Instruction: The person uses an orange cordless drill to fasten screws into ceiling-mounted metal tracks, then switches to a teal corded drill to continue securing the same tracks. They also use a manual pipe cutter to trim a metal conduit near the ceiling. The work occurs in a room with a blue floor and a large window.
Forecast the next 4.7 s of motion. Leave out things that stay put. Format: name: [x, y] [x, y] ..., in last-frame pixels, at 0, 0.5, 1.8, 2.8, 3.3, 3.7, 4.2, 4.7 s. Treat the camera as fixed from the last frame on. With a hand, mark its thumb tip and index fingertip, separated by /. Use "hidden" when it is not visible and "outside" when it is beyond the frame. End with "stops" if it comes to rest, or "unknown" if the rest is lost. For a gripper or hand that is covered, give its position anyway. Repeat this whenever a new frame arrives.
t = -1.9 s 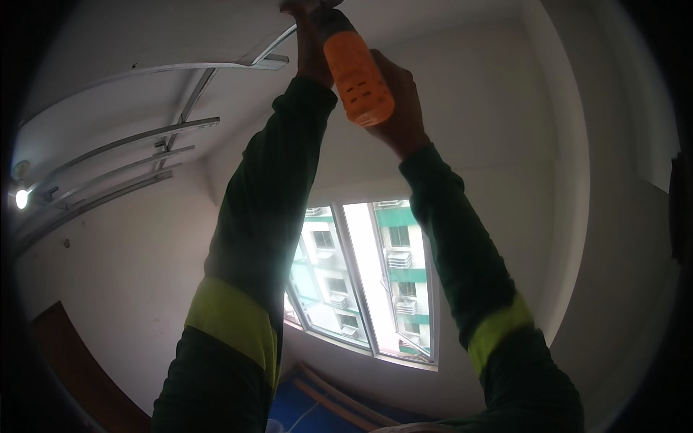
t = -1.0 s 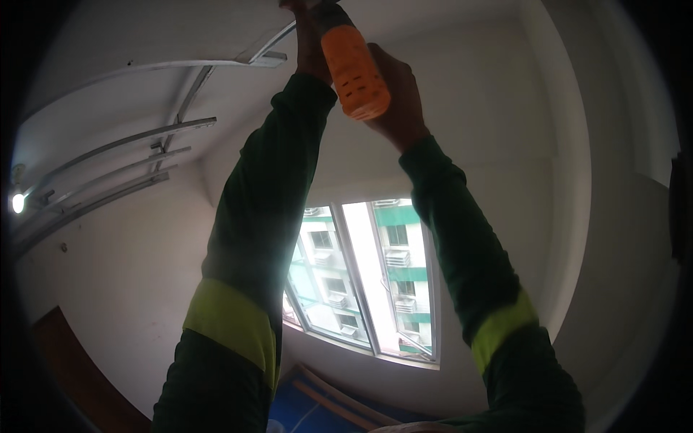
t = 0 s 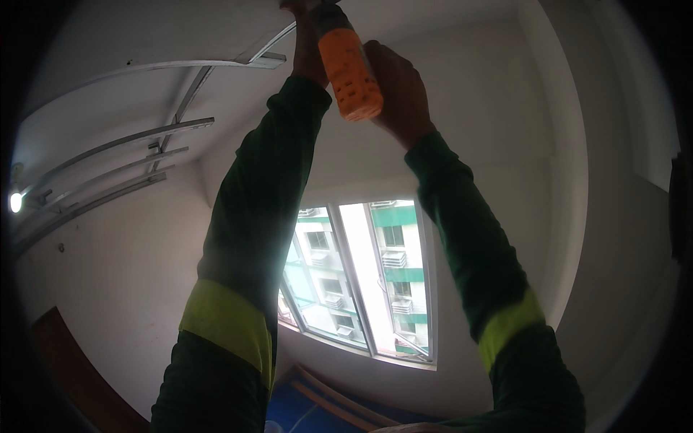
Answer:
orange cordless drill: [346, 65] [348, 68] [345, 57] [458, 316] [470, 333] [481, 339] [436, 379] [406, 397]
left hand: [279, 5]/[341, 8] [302, 9]/[356, 35] [375, 64]/[366, 73] [364, 383]/[368, 387] [361, 390]/[364, 393] [361, 387]/[363, 390] [340, 346]/[347, 348] [316, 356]/[324, 356]
right hand: [349, 85]/[365, 64] [350, 81]/[367, 65] [351, 81]/[366, 59] [453, 311]/[452, 313] [447, 343]/[444, 336] [455, 348]/[450, 348] [413, 392]/[410, 384] [382, 409]/[384, 396]

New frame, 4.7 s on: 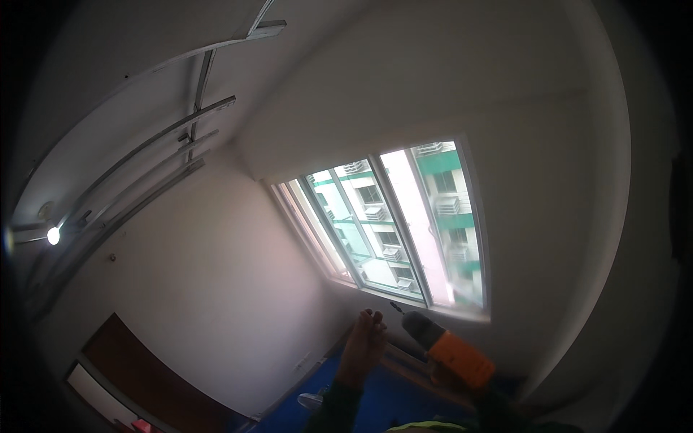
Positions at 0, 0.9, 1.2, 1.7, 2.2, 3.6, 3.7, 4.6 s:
orange cordless drill: [450, 352] [409, 330] [403, 323] [382, 321] [304, 153] [289, 90] [289, 88] [284, 81]
small black screw: hidden [339, 286] [339, 282] [337, 268] [264, 76] [261, 27] [261, 26] [249, 22]
left hand: [361, 312]/[369, 311] [328, 279]/[336, 278] [330, 277]/[339, 276] [325, 260]/[337, 258] [260, 77]/[265, 86] [261, 23]/[264, 31] [260, 23]/[264, 30] [248, 19]/[251, 25]
right hand: [426, 365]/[430, 351] [388, 340]/[389, 335] [390, 331]/[390, 329] [377, 321]/[378, 307] [294, 170]/[301, 150] [273, 108]/[282, 88] [273, 107]/[282, 87] [266, 103]/[277, 84]

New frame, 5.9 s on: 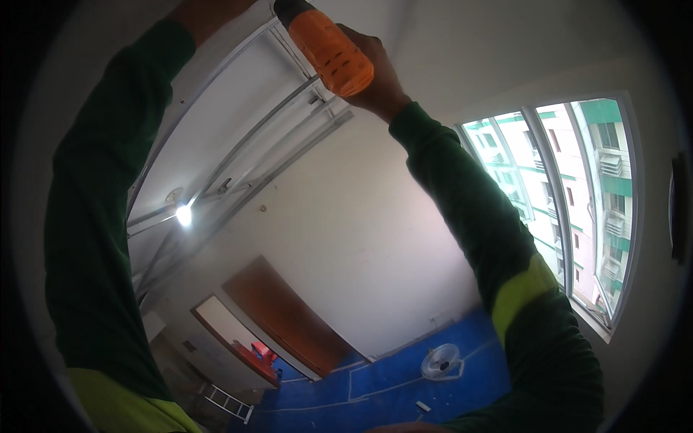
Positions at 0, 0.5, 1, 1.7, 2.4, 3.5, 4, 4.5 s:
orange cordless drill: [324, 45] [324, 44] [324, 43] [322, 43] [322, 41] [545, 339] [512, 368] [488, 370]
left hand: outside outside outside outside outside [455, 364]/[458, 370] [470, 349]/[476, 344] [419, 301]/[427, 299]
right hand: [318, 72]/[318, 44] [315, 70]/[324, 46] [318, 71]/[321, 44] [314, 69]/[324, 47] [320, 65]/[329, 44] [541, 323]/[537, 325] [507, 354]/[507, 352] [480, 362]/[483, 356]

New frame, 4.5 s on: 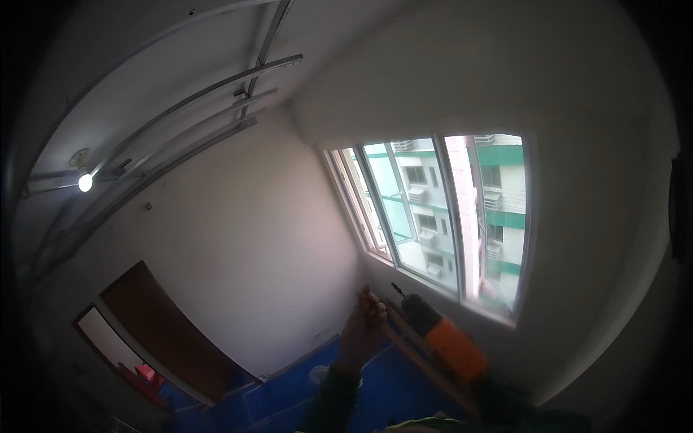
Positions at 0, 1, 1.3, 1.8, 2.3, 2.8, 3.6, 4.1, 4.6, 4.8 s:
orange cordless drill: [445, 339] [433, 317] [436, 313] [428, 310] [358, 106] [329, 63] [327, 58] [330, 53] [326, 54] [322, 53]
small black screw: hidden hidden [373, 256] [376, 244] [305, 15] [292, 4] hidden hidden hidden hidden
left hand: [358, 293]/[367, 289] [348, 251]/[366, 255] [350, 241]/[371, 243] [353, 228]/[372, 235] [301, 10]/[311, 19] outside/[295, 6] outside/[285, 7] outside/[282, 3] outside/[256, 4] [268, 7]/[252, 10]
right hand: [437, 333]/[435, 330] [433, 309]/[414, 318] [414, 326]/[414, 313] [415, 314]/[418, 299] [332, 121]/[342, 101] [304, 85]/[313, 73] [299, 80]/[312, 63] [305, 73]/[305, 69] [297, 71]/[300, 67] [293, 69]/[296, 64]

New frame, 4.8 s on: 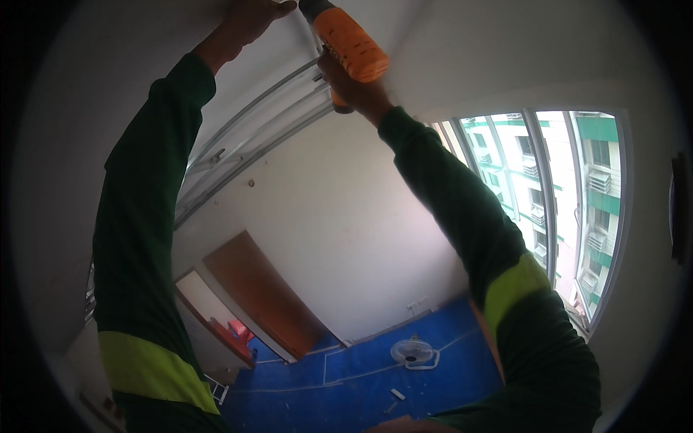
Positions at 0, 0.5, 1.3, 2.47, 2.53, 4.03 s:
left hand: [286, 9]/[277, 13] [287, 7]/[276, 12] [286, 6]/[276, 11] [288, 6]/[278, 14] [290, 4]/[280, 12] [351, 2]/[350, 12]
right hand: [319, 62]/[324, 55] [321, 58]/[326, 53] [327, 57]/[339, 45] [322, 66]/[337, 44] [324, 65]/[337, 43] [328, 62]/[341, 39]

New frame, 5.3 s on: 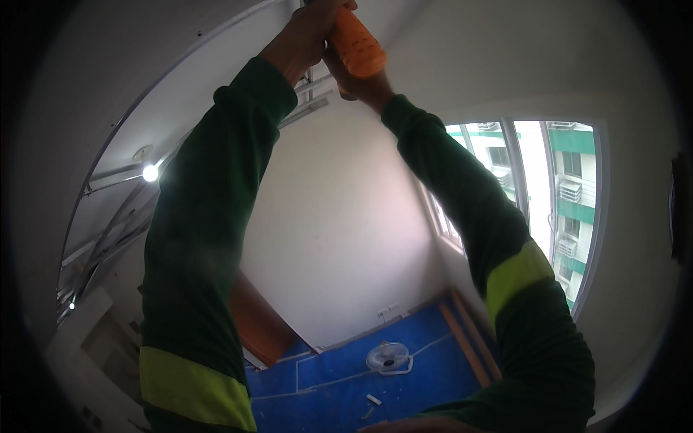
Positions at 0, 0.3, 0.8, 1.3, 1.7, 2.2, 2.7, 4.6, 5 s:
orange cordless drill: [351, 37] [354, 38] [349, 34] [349, 38] [350, 44] [490, 358] [504, 425] [583, 422] [608, 403]
left hand: outside/[343, 17] [360, 0]/[351, 17] outside/[346, 14] [347, 2]/[345, 15] [356, 7]/[354, 26] [431, 357]/[440, 358] [457, 388]/[468, 384] [632, 309]/[639, 320] unknown
right hand: [317, 64]/[334, 38] [320, 59]/[334, 36] [320, 55]/[329, 36] [321, 58]/[329, 34] [337, 67]/[344, 46] [476, 338]/[483, 320] [509, 373]/[525, 360] [563, 411]/[586, 397] [583, 393]/[604, 377]

